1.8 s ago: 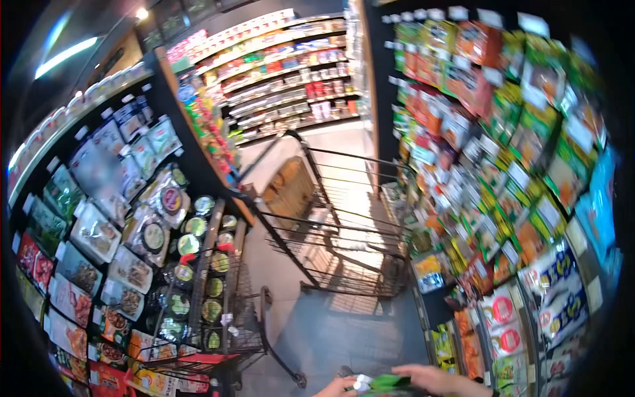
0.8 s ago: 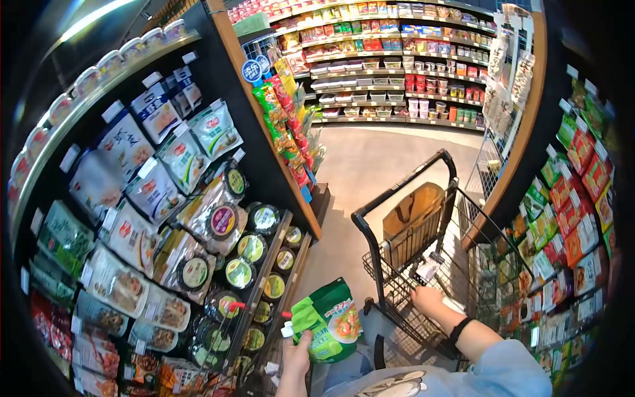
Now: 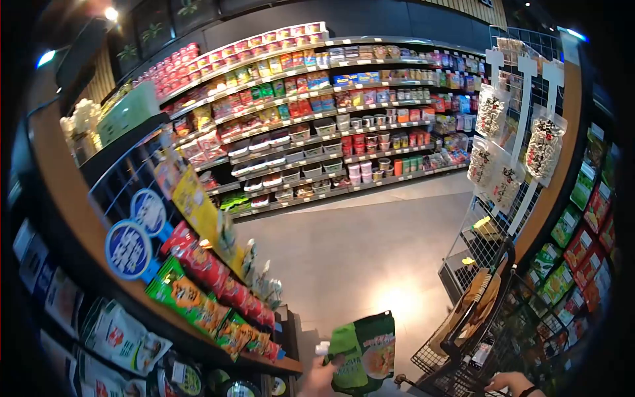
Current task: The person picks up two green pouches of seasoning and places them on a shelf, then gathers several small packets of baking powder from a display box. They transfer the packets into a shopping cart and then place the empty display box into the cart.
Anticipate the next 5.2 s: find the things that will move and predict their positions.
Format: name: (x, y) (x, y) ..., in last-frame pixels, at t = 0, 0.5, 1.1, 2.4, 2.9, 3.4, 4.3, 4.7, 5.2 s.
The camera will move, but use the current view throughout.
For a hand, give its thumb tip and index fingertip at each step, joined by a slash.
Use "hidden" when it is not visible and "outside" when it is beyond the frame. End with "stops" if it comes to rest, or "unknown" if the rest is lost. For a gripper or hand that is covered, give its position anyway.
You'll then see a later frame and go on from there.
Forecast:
black shopping cart: (476, 332) (499, 375) stops
green spouted seasoning pouch: (362, 352) (420, 230) (433, 167) (481, 344) outside hidden hidden hidden hidden
green spouted seasoning pouch: hidden hidden hidden (487, 245) (515, 382) hidden hidden hidden hidden
left hand: (337, 356)/(337, 348) (401, 217)/(411, 227) (410, 158)/(421, 169) (473, 227)/(476, 243) (513, 367)/(507, 376) unknown
right hand: (488, 380)/(492, 385) (470, 242)/(482, 222) (434, 173)/(439, 175) (470, 348)/(479, 344) outside unknown

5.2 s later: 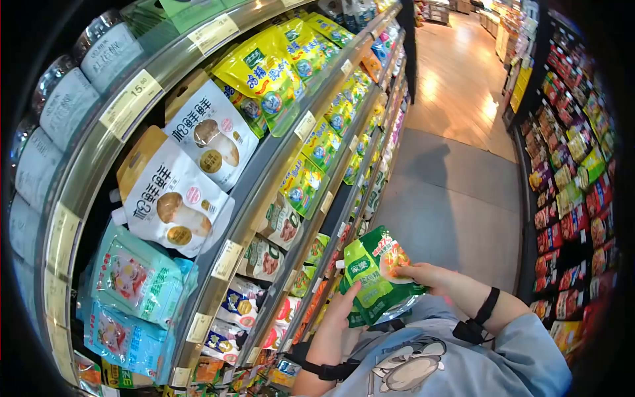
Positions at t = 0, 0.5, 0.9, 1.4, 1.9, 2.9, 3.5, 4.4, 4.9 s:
green spouted seasoning pouch: (379, 273) (368, 223) (364, 235) (350, 210) hidden hidden hidden (255, 228) (255, 228)
green spouted seasoning pouch: (362, 308) (376, 250) (374, 261) (362, 257) (371, 260) (334, 220) (312, 212) (280, 200) (280, 200)
left hand: (359, 282)/(361, 281) (366, 219)/(366, 227) (357, 239)/(362, 243) (361, 252)/(364, 254) (373, 265)/(372, 263) (342, 209)/(335, 207) (318, 212)/(315, 209) (382, 276)/(382, 276) (386, 282)/(366, 280)
right hand: (395, 269)/(393, 278) (383, 202)/(381, 207) (377, 214)/(377, 218) (354, 197)/(355, 203) (322, 198)/(320, 199) (348, 188)/(344, 181) (357, 188)/(352, 185) (385, 270)/(381, 270) (389, 264)/(385, 267)

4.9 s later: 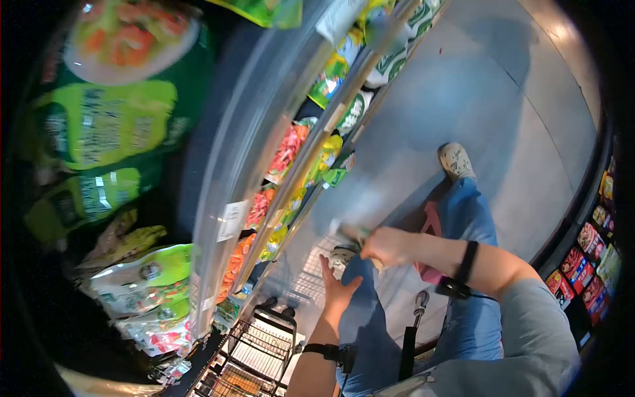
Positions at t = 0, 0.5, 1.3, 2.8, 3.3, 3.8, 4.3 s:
green spouted seasoning pouch: (355, 238) (354, 295) (138, 325) (129, 205) stops
green spouted seasoning pouch: (337, 173) (337, 173) (337, 173) (337, 173) (356, 158) (444, 244) (396, 288)
left hand: (361, 279)/(327, 256) (356, 337)/(341, 307) (153, 350)/(140, 315) (358, 214)/(349, 201) (363, 177)/(360, 173) (421, 265)/(428, 248) (383, 369)/(343, 314)
right hand: (379, 257)/(369, 257) (543, 214)/(357, 151) (172, 331)/(172, 278) (468, 170)/(457, 163) (475, 174)/(468, 168) (453, 243)/(439, 218) (469, 325)/(435, 291)

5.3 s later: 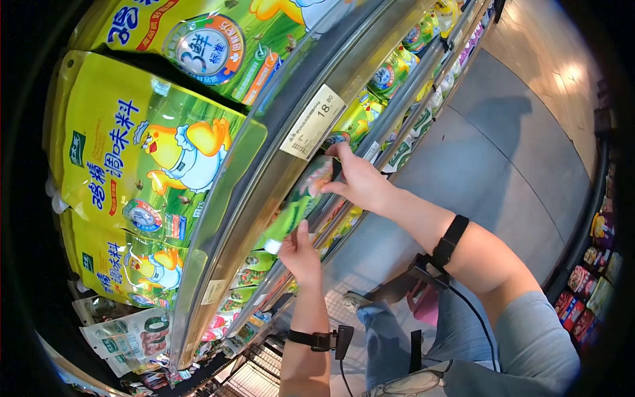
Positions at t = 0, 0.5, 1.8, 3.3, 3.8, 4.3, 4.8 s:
green spouted seasoning pouch: (301, 203) (302, 191) stops
left hand: (302, 222)/(297, 218) (292, 210)/(297, 217) (314, 227)/(302, 223) (390, 380)/(386, 377) unknown
right hand: (325, 187)/(332, 156) (316, 172)/(329, 155) (364, 129)/(378, 105) (534, 179)/(535, 179) unknown

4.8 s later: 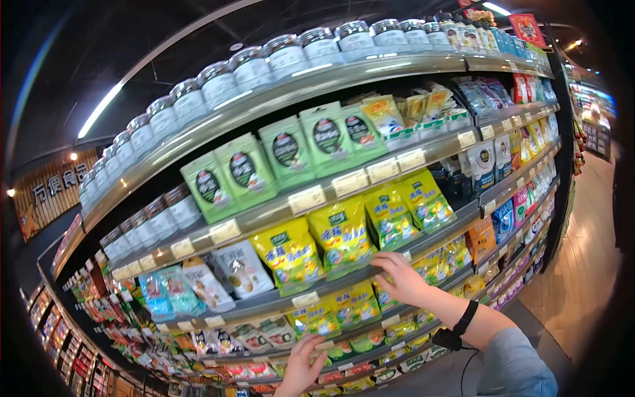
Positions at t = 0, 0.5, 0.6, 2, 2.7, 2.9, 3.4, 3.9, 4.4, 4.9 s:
small pale baking powder packets: (439, 99) (439, 99) (439, 99) (432, 95) (440, 86) (440, 87) (435, 97) (445, 87) stops
yellow and white yeast packets: (415, 109) (415, 109) (415, 109) (415, 109) (425, 99) (428, 94) (423, 100) (422, 104) (420, 103) (412, 107)
left hand: (325, 355)/(321, 341) (278, 296)/(282, 274) (274, 277)/(279, 254) (431, 111)/(428, 109) (440, 107)/(442, 99) (448, 105)/(449, 97) (439, 111)/(438, 106) (432, 122)/(431, 116) (429, 122)/(428, 113) (432, 125)/(420, 113)
right hand: (381, 278)/(378, 262) (446, 183)/(444, 168) (458, 174)/(457, 157) (445, 98)/(438, 82) (455, 82)/(447, 74) (456, 85)/(448, 76) (454, 92)/(448, 81) (430, 98)/(416, 83) (422, 101)/(416, 93) (416, 99)/(409, 87)

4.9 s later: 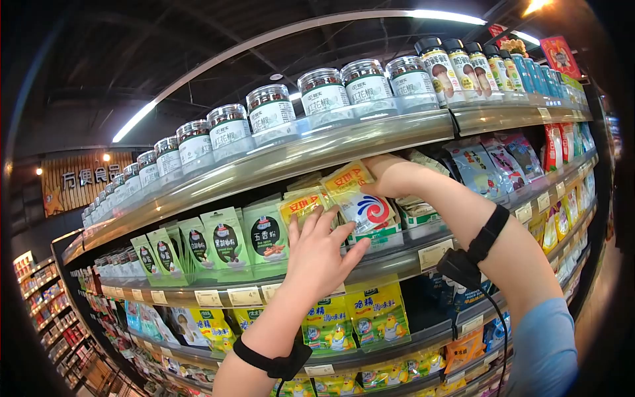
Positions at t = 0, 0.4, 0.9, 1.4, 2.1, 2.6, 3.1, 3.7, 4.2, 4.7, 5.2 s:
small pale baking powder packets: (425, 162) (425, 162) (425, 162) (425, 162) (425, 162) (425, 162) (425, 162) (425, 162) (425, 162) (411, 174) (408, 173)
yellow and white yeast packets: (361, 200) (364, 204) (365, 206) (366, 207) (359, 203) (363, 207) (360, 208) (364, 218) (364, 208) (367, 199) (367, 199)
left hand: (360, 244)/(349, 221) (370, 239)/(351, 227) (368, 244)/(349, 228) (362, 247)/(347, 230) (360, 249)/(344, 217) (363, 249)/(352, 227) (351, 242)/(345, 230) (315, 257)/(302, 244) (316, 255)/(307, 242) (336, 264)/(330, 245) (428, 235)/(419, 201)
right hand: (363, 191)/(365, 167) (363, 189)/(357, 171) (348, 192)/(354, 183) (353, 192)/(352, 173) (356, 186)/(347, 171) (356, 190)/(345, 167) (365, 193)/(356, 171) (310, 201)/(317, 185) (360, 183)/(360, 178) (426, 184)/(413, 169) (424, 181)/(425, 152)

